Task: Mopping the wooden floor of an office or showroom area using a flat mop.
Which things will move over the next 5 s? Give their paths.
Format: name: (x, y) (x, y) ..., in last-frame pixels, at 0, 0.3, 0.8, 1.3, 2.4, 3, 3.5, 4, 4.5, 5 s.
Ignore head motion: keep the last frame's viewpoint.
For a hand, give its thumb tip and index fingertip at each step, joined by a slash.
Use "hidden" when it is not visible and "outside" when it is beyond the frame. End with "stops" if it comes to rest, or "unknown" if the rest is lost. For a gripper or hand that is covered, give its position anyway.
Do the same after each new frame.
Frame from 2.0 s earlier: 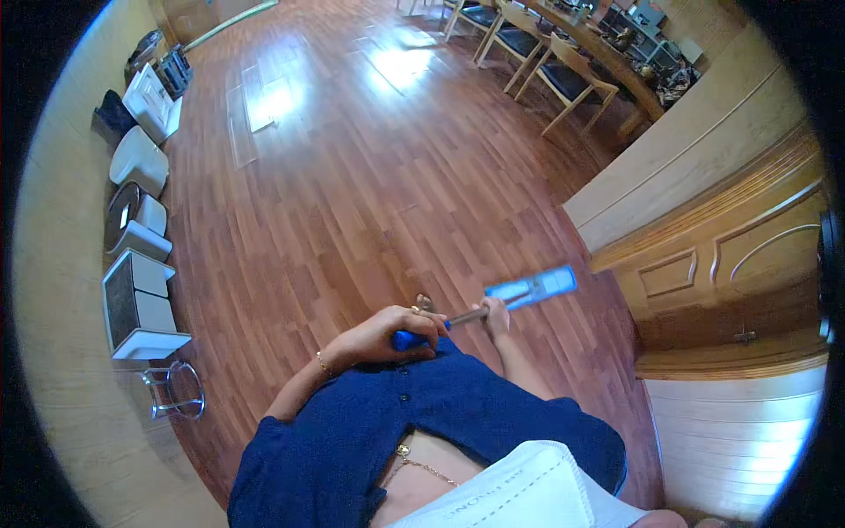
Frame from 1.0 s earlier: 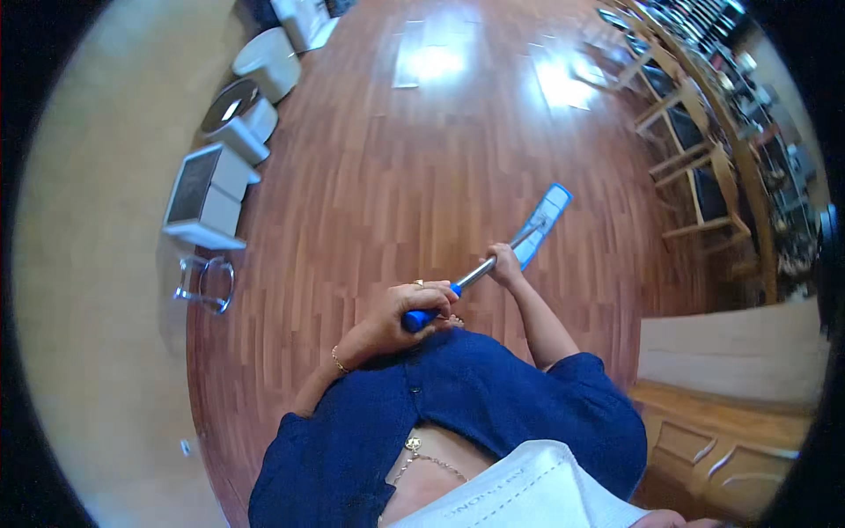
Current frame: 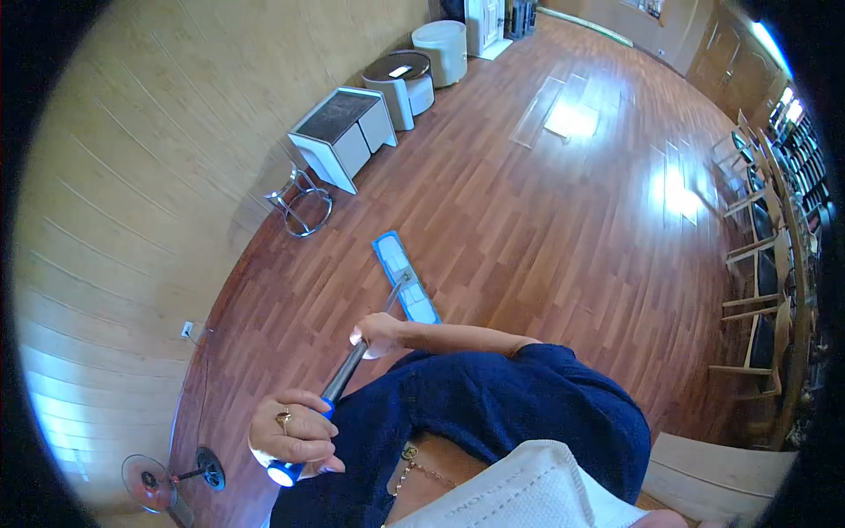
blue flat mop with metal pole: (385, 309) (449, 271) (619, 242) (668, 286) (652, 112) (666, 104) (652, 91) (588, 56) (614, 69) (566, 36)
left hand: (349, 469)/(331, 453) (395, 403)/(381, 389) (591, 293)/(590, 277) (661, 286)/(667, 281) (655, 129)/(662, 127) (588, 129)/(584, 128) (537, 161)/(534, 164) (566, 36)/(564, 31) (608, 43)/(606, 43) (572, 26)/(570, 25)
right hand: (363, 354)/(368, 350) (412, 310)/(418, 308) (569, 263)/(572, 261) (639, 288)/(645, 295) (647, 135)/(648, 135) (668, 115)/(669, 114) (661, 96)/(663, 96) (596, 55)/(596, 57) (604, 90)/(605, 90) (565, 57)/(571, 59)

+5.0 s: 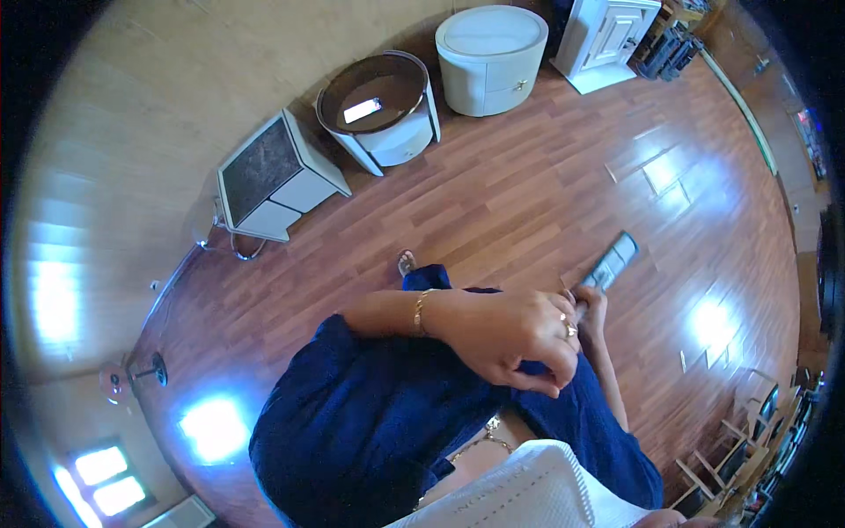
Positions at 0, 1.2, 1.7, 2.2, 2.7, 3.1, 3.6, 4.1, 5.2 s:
blue flat mop with metal pole: (590, 288) (415, 45) (405, 13) (414, 5) (414, 4) (412, 8) outside outside (656, 4)
left hand: (547, 399)/(548, 386) (311, 59)/(309, 65) (314, 25)/(327, 26) (324, 2)/(338, 11) (324, 3)/(340, 7) (318, 11)/(336, 14) outside outside outside
right hand: (562, 293)/(574, 306) (421, 98)/(431, 99) (395, 52)/(409, 48) (401, 30)/(407, 33) (401, 29)/(407, 30) (403, 37)/(405, 38) (422, 26)/(426, 26) (552, 26)/(558, 26) (631, 21)/(636, 26)

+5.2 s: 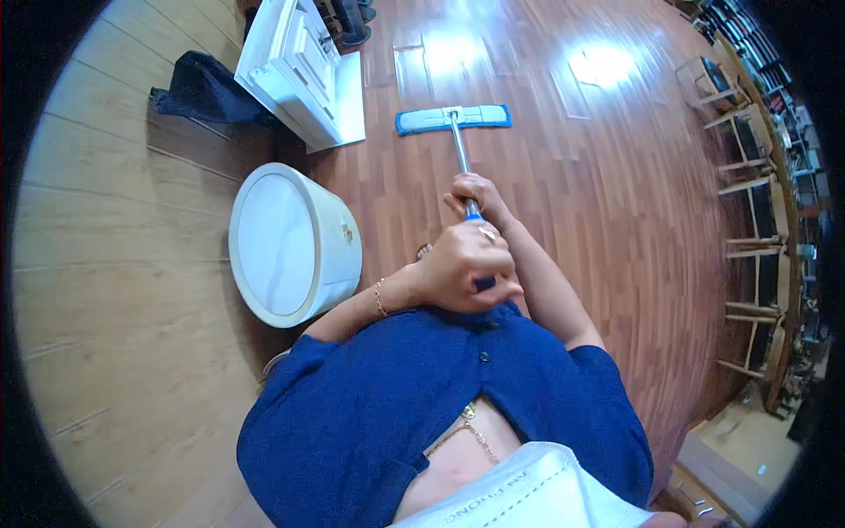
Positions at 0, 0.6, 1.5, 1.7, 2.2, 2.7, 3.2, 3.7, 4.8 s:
blue flat mop with metal pole: (461, 156) (506, 42) (595, 5) (598, 7) outside outside outside outside outside
left hand: (514, 291)/(496, 279) (467, 83)/(451, 74) (585, 4)/outside (590, 4)/(582, 0) outside outside outside (661, 0)/outside (680, 10)/(681, 11)
right hand: (445, 200)/(459, 201) (454, 84)/(467, 85) (551, 24)/(557, 28) (557, 26)/(565, 32) outside (609, 12)/(614, 17) outside outside outside

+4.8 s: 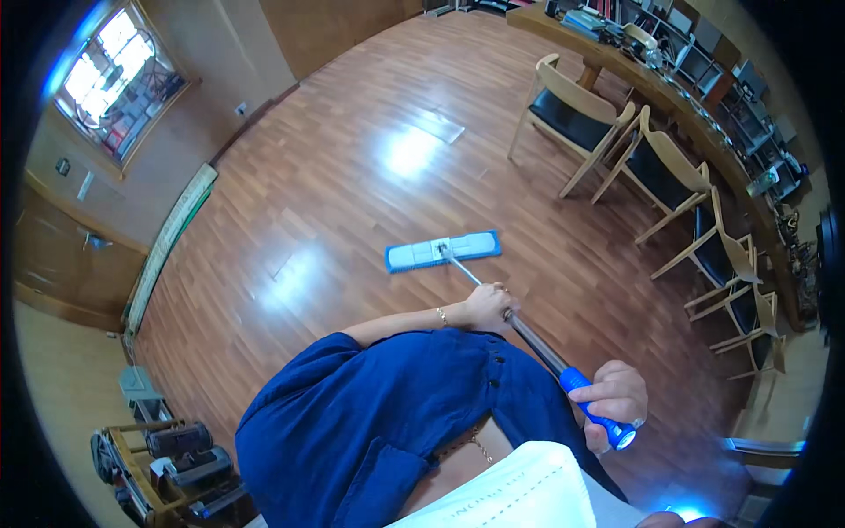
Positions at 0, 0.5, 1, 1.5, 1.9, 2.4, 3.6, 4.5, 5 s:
blue flat mop with metal pole: (495, 301) (485, 119) (428, 61) (477, 22) outside outside outside hidden hidden
left hand: (505, 319)/(507, 313) (489, 182)/(490, 180) (459, 126)/(457, 126) (502, 92)/(502, 93) (487, 68)/(486, 57) (418, 93)/(413, 96) (498, 16)/(496, 18) (563, 12)/(561, 16) (566, 14)/(565, 17)
right hand: (583, 430)/(593, 410) (549, 160)/(550, 154) (484, 84)/(483, 79) (503, 28)/(504, 25) (499, 11)/(503, 9) (499, 26)/(500, 26) outside outside outside

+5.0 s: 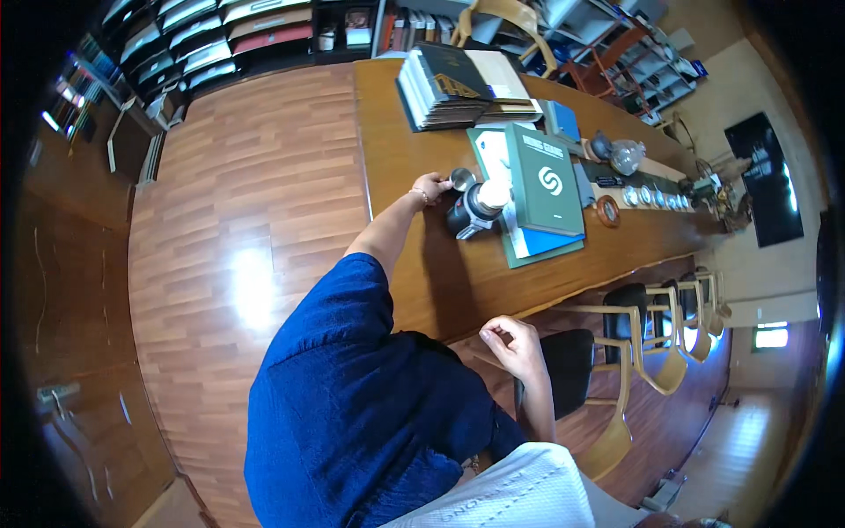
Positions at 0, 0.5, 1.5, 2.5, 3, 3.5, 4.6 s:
black steel cup with handle: (461, 180) (433, 193) (530, 257) (760, 451) hidden (585, 328) (432, 274)
left hand: (451, 182)/(445, 185) (416, 199)/(412, 202) (485, 250)/(473, 247) (671, 515)/(703, 469) unknown
right hand: (483, 331)/(487, 329) (463, 322)/(469, 321) (640, 488)/(619, 488) (565, 475)/(532, 473) (625, 474)/(605, 469) (644, 492)/(627, 495) (518, 280)/(510, 285)

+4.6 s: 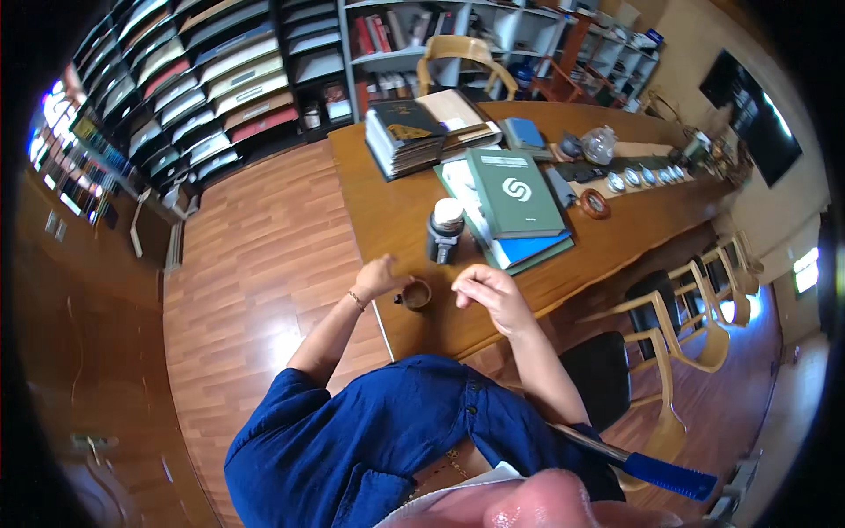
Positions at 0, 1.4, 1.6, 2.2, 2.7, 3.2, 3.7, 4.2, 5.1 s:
black thermos flask: (445, 235) (462, 309) (455, 304) (450, 315) (447, 317) stops
white thermos stopper: (448, 211) (451, 278) (440, 279) (431, 288) (423, 300) (402, 288) (373, 301) (363, 309) (370, 318)
left hand: (412, 284)/(394, 261) (458, 297)/(458, 271) (453, 275)/(435, 268) (435, 304)/(433, 285) (433, 313)/(434, 285) (403, 265)/(404, 285) (368, 280)/(374, 299) (356, 291)/(364, 306) (367, 301)/(373, 313)
right hand: (460, 284)/(455, 290) (450, 338)/(464, 275) (445, 331)/(464, 274) (457, 342)/(465, 285) unknown

